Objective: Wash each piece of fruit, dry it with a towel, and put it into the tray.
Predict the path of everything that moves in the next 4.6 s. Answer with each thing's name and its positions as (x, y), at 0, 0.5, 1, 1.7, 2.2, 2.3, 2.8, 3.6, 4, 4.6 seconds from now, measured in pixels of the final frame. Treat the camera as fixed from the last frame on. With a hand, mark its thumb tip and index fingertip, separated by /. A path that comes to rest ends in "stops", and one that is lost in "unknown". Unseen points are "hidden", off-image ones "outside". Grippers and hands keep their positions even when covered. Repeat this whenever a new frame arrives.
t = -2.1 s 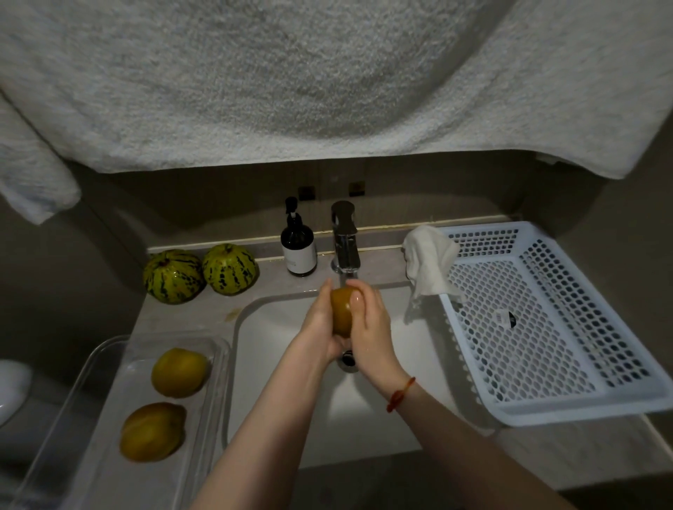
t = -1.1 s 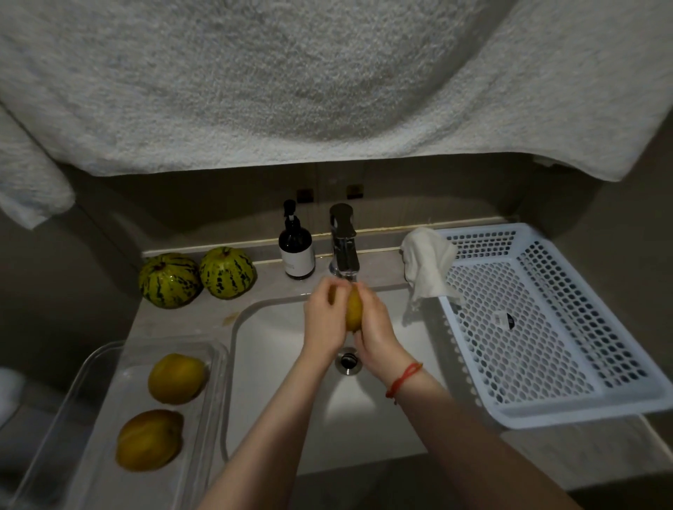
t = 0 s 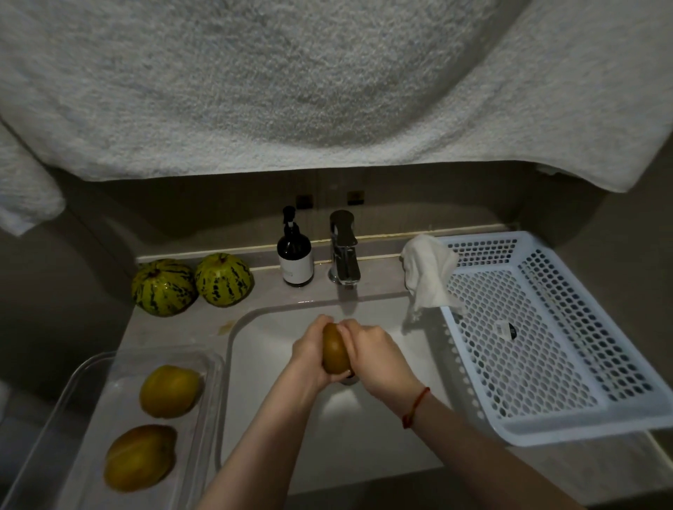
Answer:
round yellow-orange fruit: (335, 349) (324, 334) (312, 330) (307, 325) (334, 324) (342, 324) (347, 315) (337, 314) (349, 317) (346, 317)
left hand: (337, 317)/(339, 329) (319, 305)/(318, 326) (304, 302)/(301, 320) (297, 298)/(295, 317) (325, 299)/(327, 313) (333, 300)/(341, 307) (348, 294)/(356, 299) (324, 297)/(340, 307) (342, 289)/(346, 292) (339, 290)/(345, 309)
right hand: (340, 323)/(341, 329) (341, 256)/(342, 255) (339, 243)/(344, 242) (338, 239)/(342, 238) (360, 305)/(360, 307) (335, 301)/(332, 307) (359, 292)/(347, 306) (330, 295)/(322, 295) (353, 295)/(342, 302) (350, 292)/(347, 300)

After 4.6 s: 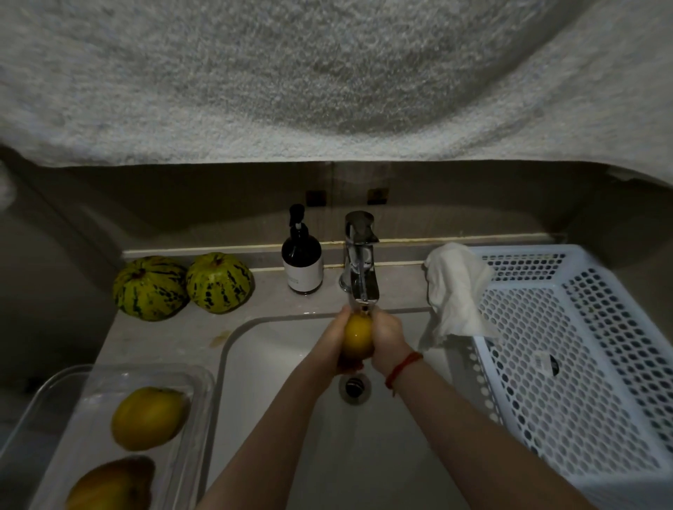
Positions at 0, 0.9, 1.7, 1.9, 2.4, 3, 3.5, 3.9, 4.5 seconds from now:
left hand: (351, 305)/(356, 326) (339, 310)/(350, 314) (347, 315)/(352, 328) (370, 330)/(361, 304) (350, 302)/(360, 328) (351, 306)/(354, 303) (359, 310)/(361, 310) (342, 295)/(358, 304) (357, 317)/(350, 296)
right hand: (363, 305)/(359, 313) (379, 297)/(367, 314) (361, 310)/(356, 318) (367, 302)/(359, 316) (352, 330)/(362, 303) (361, 306)/(358, 321) (371, 306)/(357, 313) (353, 318)/(352, 303) (362, 305)/(349, 318)

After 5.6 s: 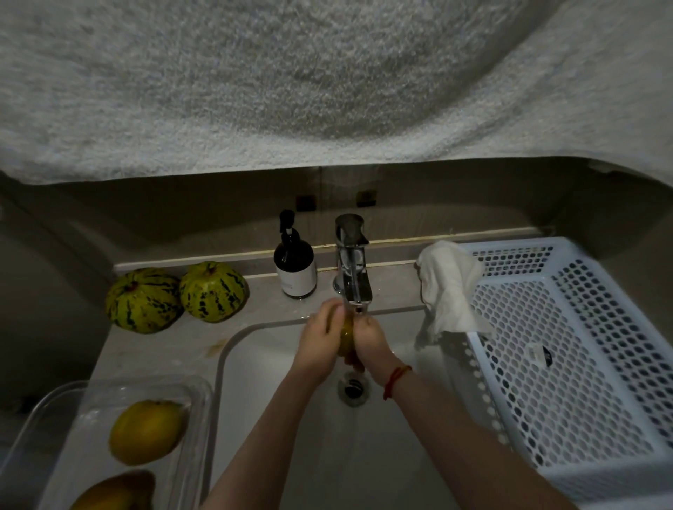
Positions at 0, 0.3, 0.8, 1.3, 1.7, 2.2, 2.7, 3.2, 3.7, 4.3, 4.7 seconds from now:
round yellow-orange fruit: (346, 335) (350, 335) (359, 327) (361, 335) (363, 331) (336, 330) (354, 337) (342, 343) (352, 331) (361, 338) (346, 336)
left hand: (340, 308)/(347, 308) (338, 309)/(348, 322) (351, 321)/(356, 319) (361, 307)/(364, 305) (345, 299)/(364, 338) (317, 306)/(331, 319) (340, 311)/(351, 328) (337, 315)/(351, 341) (355, 317)/(358, 316) (353, 311)/(359, 318) (328, 310)/(346, 326)
right hand: (354, 309)/(346, 323) (362, 322)/(357, 309) (353, 318)/(353, 310) (376, 312)/(359, 325) (345, 336)/(353, 311) (351, 318)/(348, 337) (364, 306)/(353, 326) (339, 345)/(334, 311) (352, 311)/(342, 318) (365, 309)/(359, 316) (334, 325)/(329, 309)

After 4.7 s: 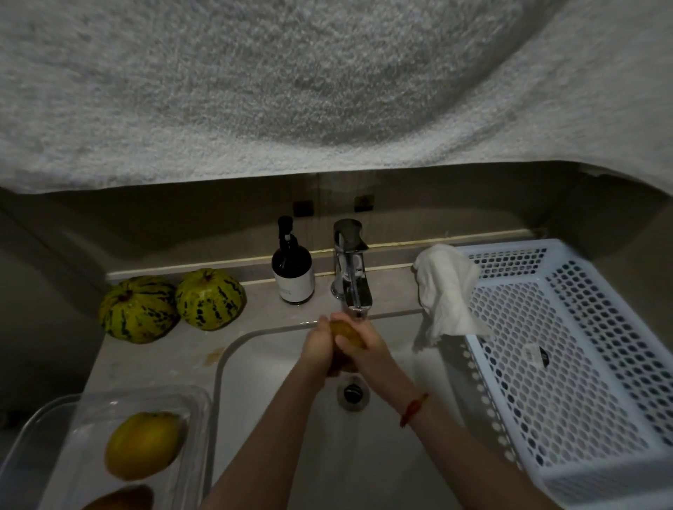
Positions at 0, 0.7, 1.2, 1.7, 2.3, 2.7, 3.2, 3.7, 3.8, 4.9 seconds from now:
round yellow-orange fruit: (346, 342) (359, 335) (356, 342) (352, 342) (350, 345) (351, 346) (349, 341) (353, 346) (357, 352) (362, 366)
left hand: (327, 315)/(345, 331) (344, 316)/(349, 323) (356, 320)/(358, 312) (338, 311)/(359, 345) (332, 316)/(340, 327) (347, 318)/(355, 327) (331, 317)/(349, 330) (338, 326)/(343, 338) (333, 327)/(339, 341) (351, 334)/(367, 357)
right hand: (334, 331)/(328, 315) (353, 330)/(356, 308) (375, 313)/(359, 329) (339, 337)/(345, 319) (349, 337)/(351, 317) (349, 312)/(345, 315) (353, 315)/(346, 320) (365, 327)/(353, 339) (366, 332)/(353, 334) (369, 335)/(368, 335)

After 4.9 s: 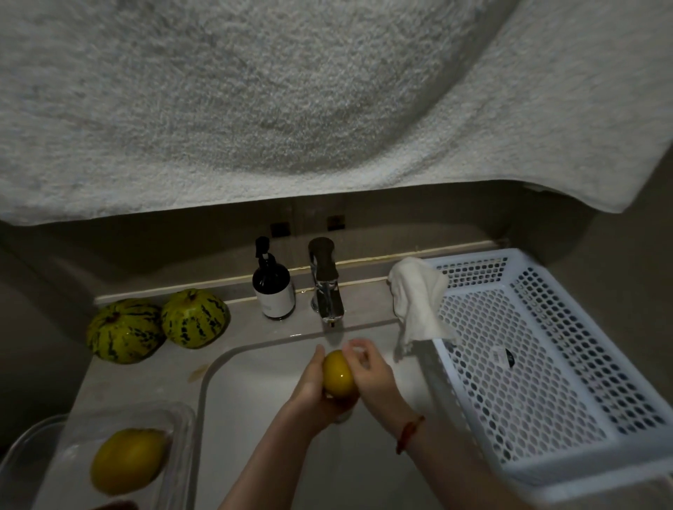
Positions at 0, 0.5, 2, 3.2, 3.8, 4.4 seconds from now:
round yellow-orange fruit: (339, 374) (353, 369) (354, 340) (343, 377) (349, 376) (348, 378)
small white cloth: (419, 300) (419, 300) (408, 329) (348, 399) (351, 391) (360, 388)
left hand: (328, 345)/(346, 366) (337, 346)/(355, 364) (341, 305)/(356, 314) (318, 353)/(356, 363) (330, 345)/(343, 342) (326, 356)/(347, 362)
right hand: (344, 344)/(344, 344) (352, 332)/(361, 341) (387, 265)/(379, 281) (359, 342)/(342, 336) (378, 338)/(360, 343) (388, 325)/(374, 334)

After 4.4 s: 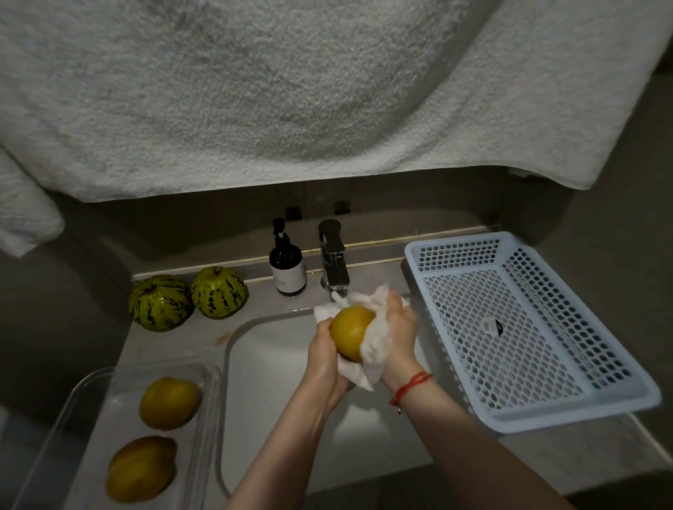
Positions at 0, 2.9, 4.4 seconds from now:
round yellow-orange fruit: (353, 332) (395, 286) (319, 331)
small white cloth: (364, 343) (432, 277) (418, 289)
left hand: (334, 314)/(353, 321) (389, 253)/(402, 265) (306, 299)/(321, 307)
right hand: (388, 289)/(375, 295) (447, 257)/(436, 246) (311, 311)/(313, 296)

